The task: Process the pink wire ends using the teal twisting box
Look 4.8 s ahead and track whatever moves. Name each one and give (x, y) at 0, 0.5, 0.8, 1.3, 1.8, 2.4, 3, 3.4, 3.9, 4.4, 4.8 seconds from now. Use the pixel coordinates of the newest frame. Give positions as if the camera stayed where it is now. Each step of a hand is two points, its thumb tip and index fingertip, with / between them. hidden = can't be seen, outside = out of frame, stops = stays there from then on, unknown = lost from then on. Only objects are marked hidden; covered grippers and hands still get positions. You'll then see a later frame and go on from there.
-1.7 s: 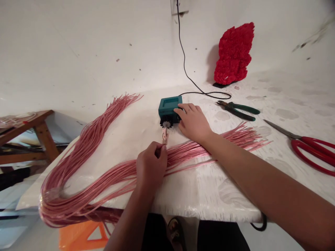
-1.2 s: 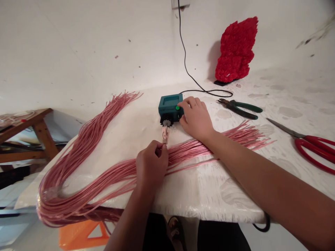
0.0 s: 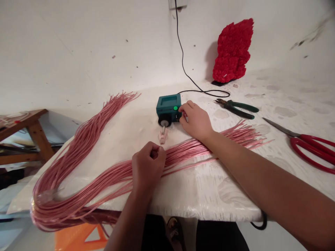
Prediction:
single pink wire: (160, 147) (168, 150) (169, 153) (185, 187) hidden hidden hidden hidden hidden hidden hidden
left hand: (161, 149)/(162, 156) (166, 152)/(168, 157) (166, 156)/(167, 162) (181, 194)/(189, 197) outside outside outside unknown
right hand: (184, 116)/(179, 113) (182, 118)/(177, 115) (180, 121)/(175, 118) (197, 156)/(191, 153) unknown

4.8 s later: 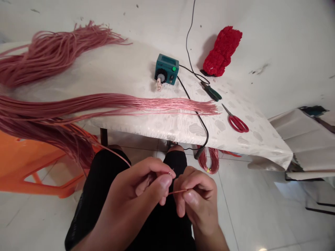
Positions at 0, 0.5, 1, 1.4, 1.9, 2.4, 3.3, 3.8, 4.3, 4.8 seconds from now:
single pink wire: (176, 192) (171, 189) (173, 189) (174, 189) (168, 195) (164, 209) (155, 182) (149, 159) (145, 97) (156, 90)
left hand: (168, 173)/(173, 180) (162, 176)/(177, 181) (165, 191)/(185, 182) (166, 188)/(176, 187) (168, 194)/(165, 189) (167, 216)/(158, 227) (153, 182)/(150, 194) (149, 154)/(153, 162) (143, 93)/(146, 97) (154, 90)/(154, 95)
right hand: (186, 193)/(183, 190) (178, 188)/(175, 190) (176, 189)/(173, 188) (176, 185)/(175, 190) (167, 201)/(168, 204) (167, 208)/(166, 218) (158, 178)/(159, 183) (171, 135)/(166, 133) (164, 86)/(153, 81) (160, 85)/(156, 85)

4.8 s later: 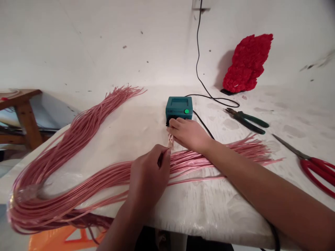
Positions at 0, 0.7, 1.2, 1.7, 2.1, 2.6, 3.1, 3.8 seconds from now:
single pink wire: (169, 149) (168, 150) (167, 150) (168, 149) (168, 149) (169, 151) (166, 178) (173, 203)
left hand: (166, 152)/(167, 156) (167, 151)/(168, 157) (167, 151)/(168, 156) (169, 150)/(169, 157) (169, 150)/(169, 157) (168, 152)/(168, 160) (161, 180)/(163, 190) (165, 215)/(172, 215)
right hand: (175, 132)/(170, 132) (174, 130)/(172, 132) (175, 131)/(170, 130) (177, 132)/(167, 128) (180, 128)/(174, 127) (180, 128)/(175, 126) (182, 128)/(178, 127) (183, 128)/(178, 128)

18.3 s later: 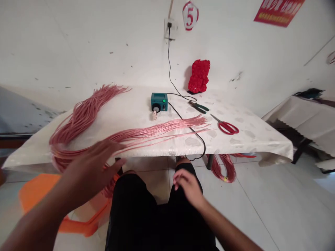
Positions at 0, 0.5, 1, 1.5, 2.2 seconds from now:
right hand: (177, 177)/(176, 178) (173, 199)/(170, 201) (171, 203)/(166, 206) (171, 203)/(167, 205) (171, 181)/(168, 184)

